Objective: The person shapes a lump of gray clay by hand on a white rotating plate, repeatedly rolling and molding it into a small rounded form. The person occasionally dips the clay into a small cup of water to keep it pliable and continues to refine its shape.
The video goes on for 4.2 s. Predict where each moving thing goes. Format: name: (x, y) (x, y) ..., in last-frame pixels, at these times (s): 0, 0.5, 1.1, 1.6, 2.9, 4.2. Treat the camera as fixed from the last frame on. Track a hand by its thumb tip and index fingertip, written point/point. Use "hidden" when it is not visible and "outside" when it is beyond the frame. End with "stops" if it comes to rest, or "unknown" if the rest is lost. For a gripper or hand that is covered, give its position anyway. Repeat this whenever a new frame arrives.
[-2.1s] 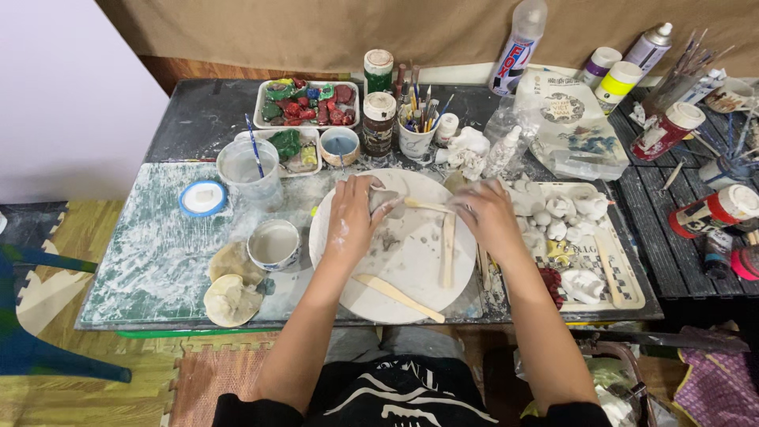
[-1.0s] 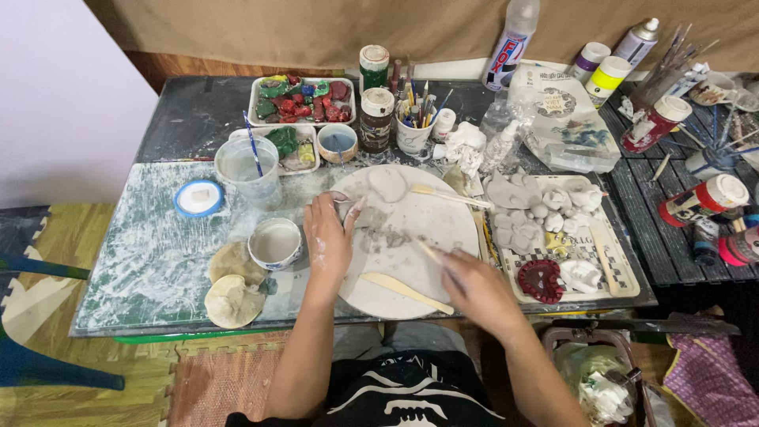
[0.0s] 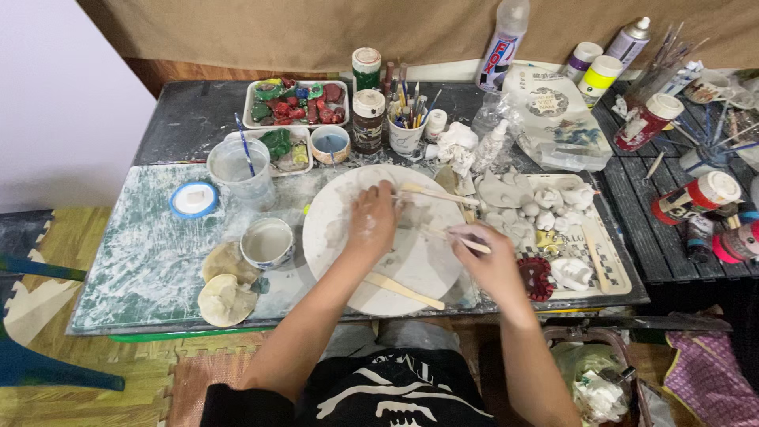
wooden modeling stick: (459, 240) (442, 234) (419, 216) (417, 215) (411, 237) (424, 231)
small gray clay slab: (396, 206) (396, 211) (401, 213) (406, 219) (336, 206) (336, 213)
left hand: (402, 206)/(390, 192) (396, 222)/(388, 199) (393, 224)/(390, 211) (399, 225)/(392, 215) (338, 213)/(321, 200) (331, 247)/(331, 226)
right hand: (451, 243)/(448, 231) (456, 248)/(455, 239) (436, 238)/(432, 227) (430, 235)/(431, 235) (427, 252)/(432, 252) (387, 270)/(374, 237)

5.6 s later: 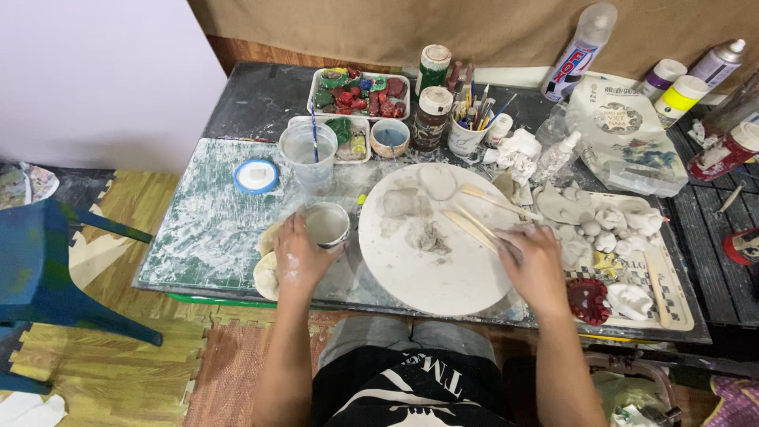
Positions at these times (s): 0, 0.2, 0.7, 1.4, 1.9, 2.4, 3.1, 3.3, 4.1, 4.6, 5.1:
blue and white ceramic water cup: (325, 227) (330, 225) (413, 219) (426, 216) (426, 217) (336, 204) stops
lump of wet gray clay scraps: (429, 240) (429, 240) (429, 240) (429, 240) (429, 240) (429, 240) (426, 236) (420, 233) (412, 230) (407, 241) (417, 239)
left hand: (343, 246)/(299, 204) (353, 248)/(307, 201) (410, 261)/(396, 184) (415, 256)/(417, 180) (417, 255)/(419, 183) (364, 224)/(303, 178) (349, 220)/(306, 192) (344, 218)/(309, 190) (401, 251)/(403, 219) (380, 245)/(375, 211) (386, 246)/(382, 222)
right hand: (501, 248)/(497, 232) (485, 252)/(486, 228) (462, 260)/(459, 234) (467, 260)/(461, 233) (468, 261)/(461, 232) (438, 271)/(443, 233) (421, 283)/(416, 236) (419, 269)/(417, 222) (446, 283)/(449, 234) (405, 264)/(419, 220) (412, 251)/(415, 222)

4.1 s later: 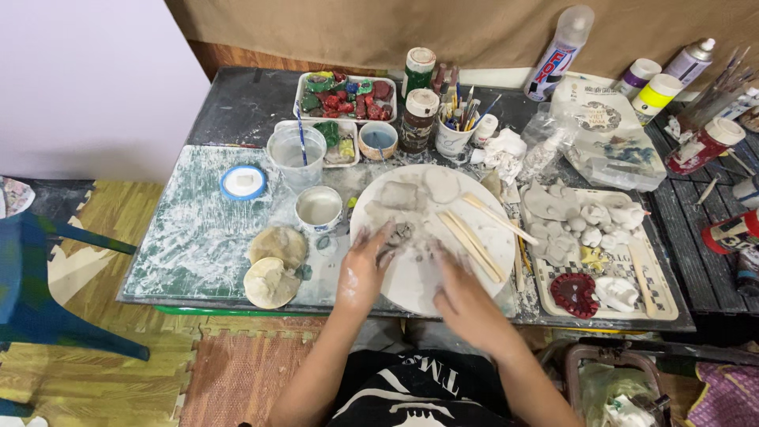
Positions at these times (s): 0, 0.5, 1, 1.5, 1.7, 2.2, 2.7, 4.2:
lump of wet gray clay scraps: (400, 234) (395, 245) (405, 243) (404, 245) stops
left hand: (390, 255)/(391, 224) (369, 250)/(362, 216) (375, 251)/(371, 227) (396, 274)/(390, 231) (400, 278)/(392, 231) (406, 262)/(404, 223) (404, 265)/(398, 220) (406, 262)/(406, 216)
right hand: (436, 286)/(437, 237) (394, 268)/(407, 224) (401, 255)/(403, 226) (417, 277)/(428, 233) (418, 272)/(423, 226) (432, 282)/(444, 237) (434, 284)/(431, 238) (434, 279)/(436, 230)

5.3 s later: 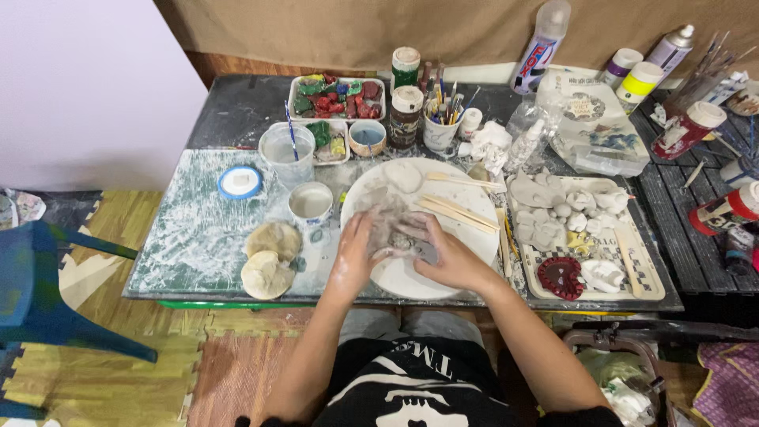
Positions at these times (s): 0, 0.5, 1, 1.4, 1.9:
lump of wet gray clay scraps: (401, 242) (394, 253) (404, 257) (417, 242) (411, 238)
left hand: (388, 251)/(375, 210) (360, 235)/(357, 210) (364, 231)/(358, 210) (389, 235)/(381, 208) (392, 236)/(370, 207)
right hand: (413, 261)/(411, 216) (392, 276)/(391, 242) (401, 274)/(398, 248) (426, 259)/(425, 228) (418, 254)/(417, 220)

